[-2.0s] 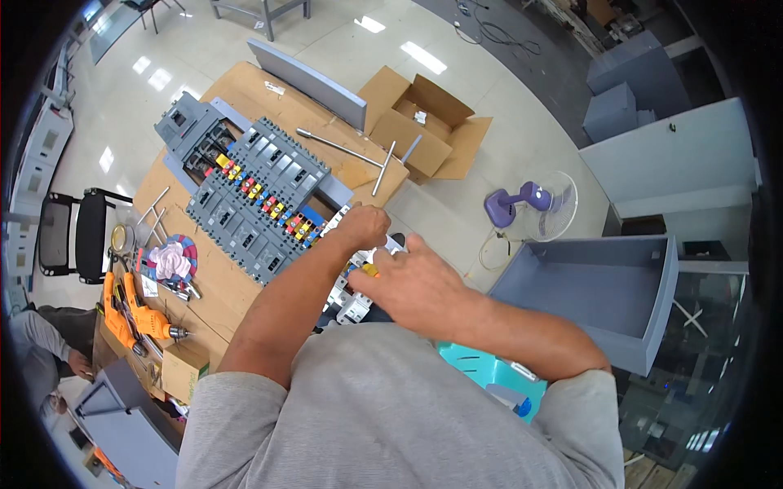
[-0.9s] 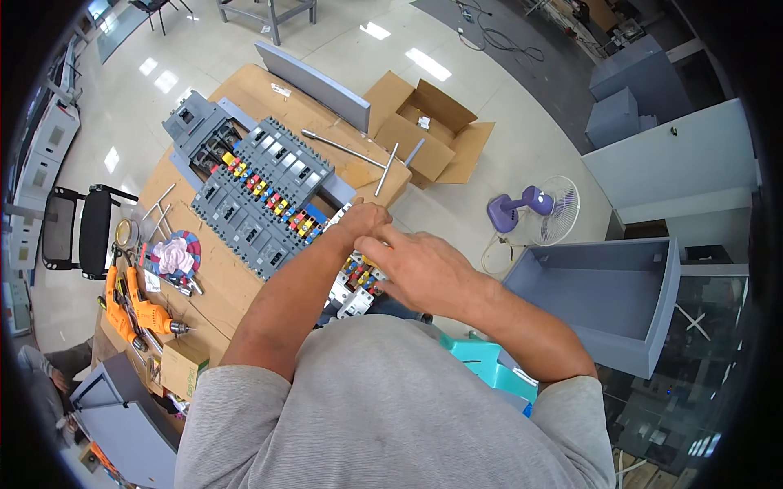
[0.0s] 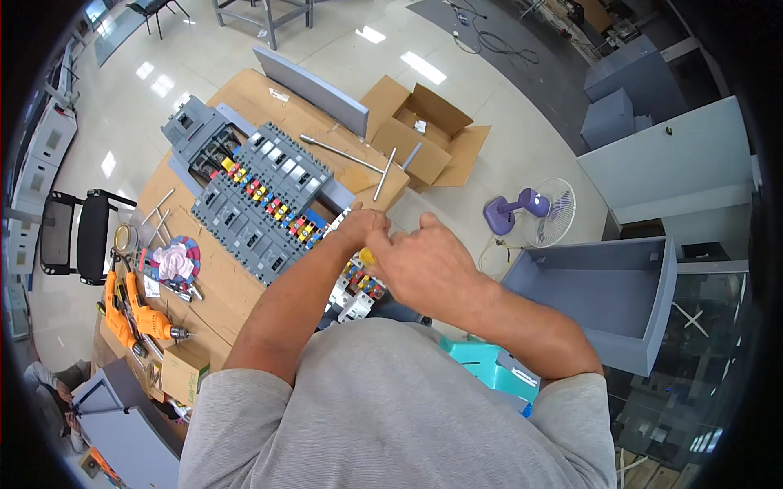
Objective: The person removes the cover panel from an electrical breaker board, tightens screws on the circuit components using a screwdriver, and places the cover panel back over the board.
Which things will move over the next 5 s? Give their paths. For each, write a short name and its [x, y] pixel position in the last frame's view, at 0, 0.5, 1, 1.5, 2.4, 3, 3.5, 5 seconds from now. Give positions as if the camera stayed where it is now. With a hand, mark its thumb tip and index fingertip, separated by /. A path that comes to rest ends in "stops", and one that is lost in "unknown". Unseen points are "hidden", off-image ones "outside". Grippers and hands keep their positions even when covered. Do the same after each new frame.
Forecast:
yellow screwdriver with orange cap: [366, 256] [356, 255] [359, 256] [384, 228] [336, 271] [342, 286] [338, 283] [344, 291]
left hand: [386, 242]/[381, 238] [388, 243]/[383, 236] [386, 241]/[382, 238] [371, 215]/[367, 205] [357, 278]/[310, 304] [357, 274]/[302, 301] [357, 272]/[307, 297] [356, 274]/[310, 295]
right hand: [373, 275]/[384, 241] [365, 266]/[369, 251] [364, 273]/[371, 250] [397, 232]/[390, 204] [343, 268]/[328, 254] [351, 291]/[333, 277] [349, 277]/[328, 279] [356, 298]/[330, 288]

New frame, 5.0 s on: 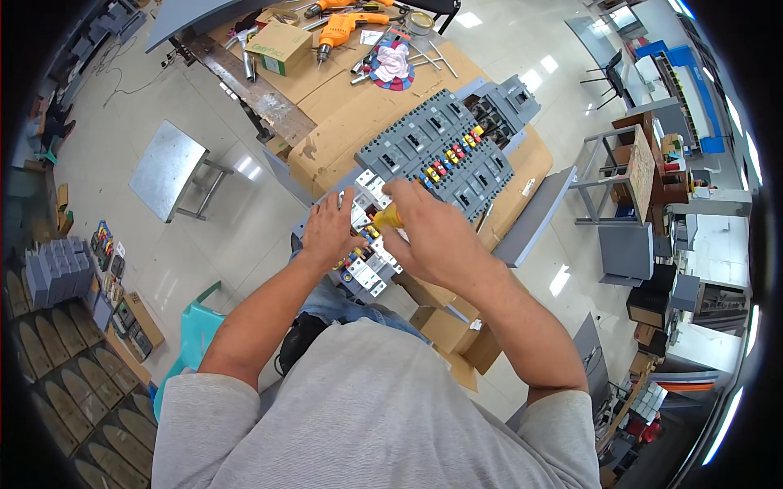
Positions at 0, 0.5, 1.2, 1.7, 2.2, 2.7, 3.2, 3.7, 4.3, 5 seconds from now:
yellow screwdriver with orange cap: [387, 218] [368, 220] [380, 223] [380, 221] [379, 228] [376, 225] [373, 227] [405, 215] [397, 209] [389, 220]
right hand: [377, 230]/[391, 204] [366, 250]/[357, 226] [392, 240]/[385, 212] [406, 247]/[389, 223] [388, 258]/[404, 227] [389, 239]/[397, 223] [368, 247]/[381, 212] [407, 226]/[416, 203] [392, 229]/[408, 202] [408, 230]/[398, 211]

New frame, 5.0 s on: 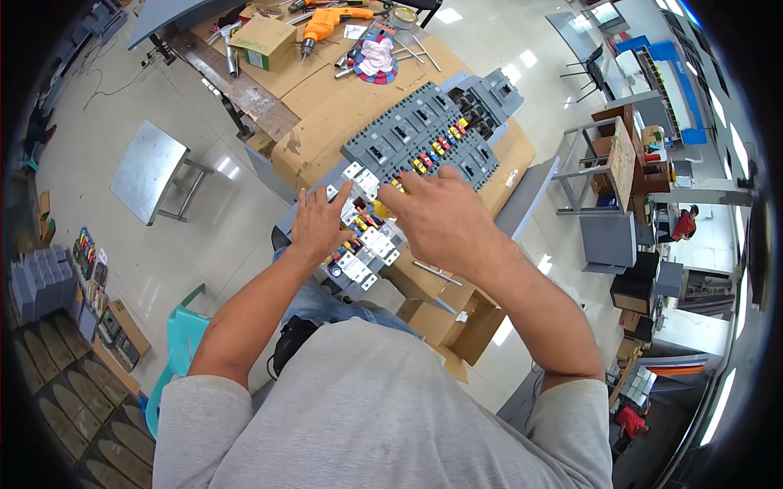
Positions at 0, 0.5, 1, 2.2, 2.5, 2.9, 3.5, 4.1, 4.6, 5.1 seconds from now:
yellow screwdriver with orange cap: [382, 209] [390, 210] [434, 192] [411, 175] [415, 174] [405, 178] [418, 173] [424, 165] [419, 160] [418, 159]
left hand: [351, 234]/[347, 181] [353, 235]/[342, 175] [371, 186]/[348, 161] [350, 178]/[350, 174] stops
right hand: [402, 218]/[391, 199] [393, 226]/[401, 199] [438, 203]/[448, 185] [399, 184]/[426, 170] [416, 184]/[426, 172] [408, 195]/[413, 172] [412, 183]/[427, 166] [420, 171]/[438, 157] [413, 171]/[423, 154] [414, 164]/[420, 147]

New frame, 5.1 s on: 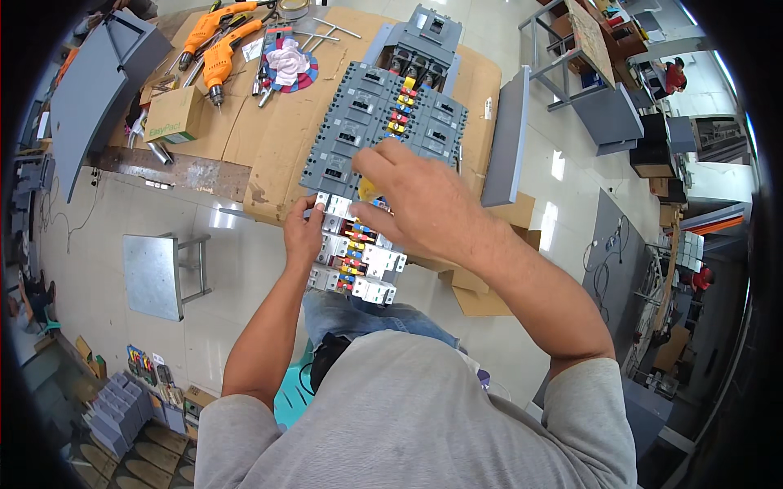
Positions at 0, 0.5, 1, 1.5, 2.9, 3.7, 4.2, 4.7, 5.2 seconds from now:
yellow screwdriver with orange cap: [368, 189] [373, 198] [383, 191] [383, 191] [375, 198] [363, 227] [365, 210] [378, 208] [379, 204]
left hand: [320, 204]/[319, 200] [323, 204]/[320, 201] [366, 230]/[313, 192] [364, 232]/[315, 186] [358, 229]/[321, 185] [358, 226]/[324, 183] [361, 226]/[332, 182] [366, 226]/[328, 184] [360, 219]/[327, 184]
right hand: [366, 197]/[363, 175] [363, 225]/[368, 185] [375, 210]/[386, 173] [377, 209]/[388, 174] [379, 208]/[387, 183] [376, 235]/[352, 213] [405, 214]/[379, 209] [407, 212]/[391, 200] [395, 219]/[375, 190]

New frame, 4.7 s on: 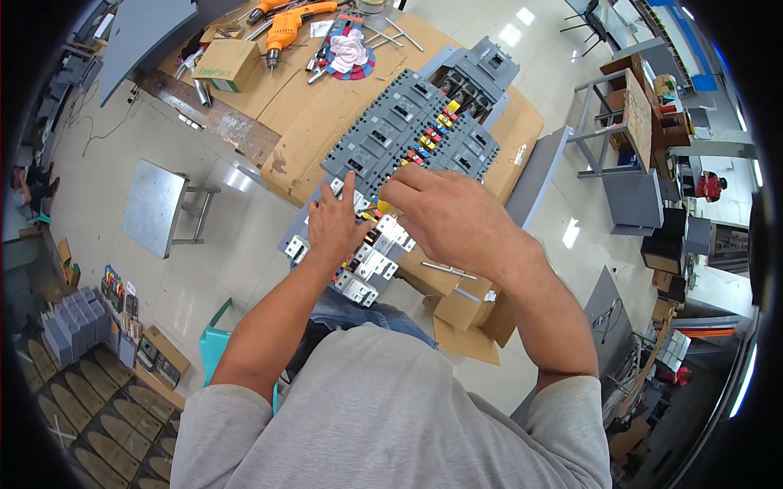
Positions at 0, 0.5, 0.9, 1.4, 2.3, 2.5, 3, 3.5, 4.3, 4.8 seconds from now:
right hand: [411, 218]/[400, 202] [397, 220]/[389, 187] [398, 220]/[397, 200] [378, 232]/[380, 209] [399, 210]/[398, 183] [394, 207]/[393, 180] [392, 218]/[403, 182] [398, 209]/[415, 186] [393, 211]/[381, 197] [377, 214]/[377, 183]

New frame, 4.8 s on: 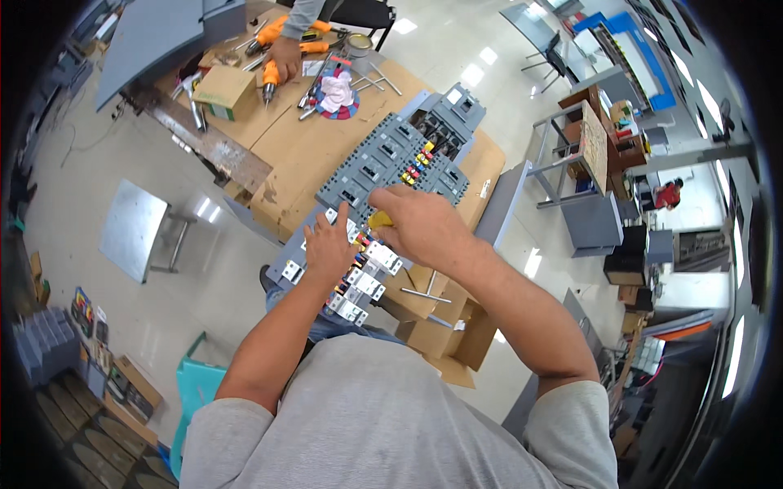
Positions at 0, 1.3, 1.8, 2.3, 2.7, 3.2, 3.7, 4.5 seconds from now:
yellow screwdriver with orange cap: [379, 220] [420, 262] [432, 267] [414, 264] [408, 258] [402, 238] [398, 252] [415, 241]
left hand: [356, 247]/[342, 202] [338, 215]/[338, 201] [414, 230]/[416, 227] [400, 290]/[402, 296] [384, 284]/[389, 282] [384, 281]/[387, 282] [385, 279]/[388, 279] [391, 281]/[385, 274]
right hand: [381, 232]/[382, 205] [411, 261]/[430, 258] [420, 261]/[439, 264] [407, 267]/[430, 271] [399, 261]/[421, 265] [388, 243]/[408, 247] [377, 269]/[391, 254] [400, 252]/[421, 244]

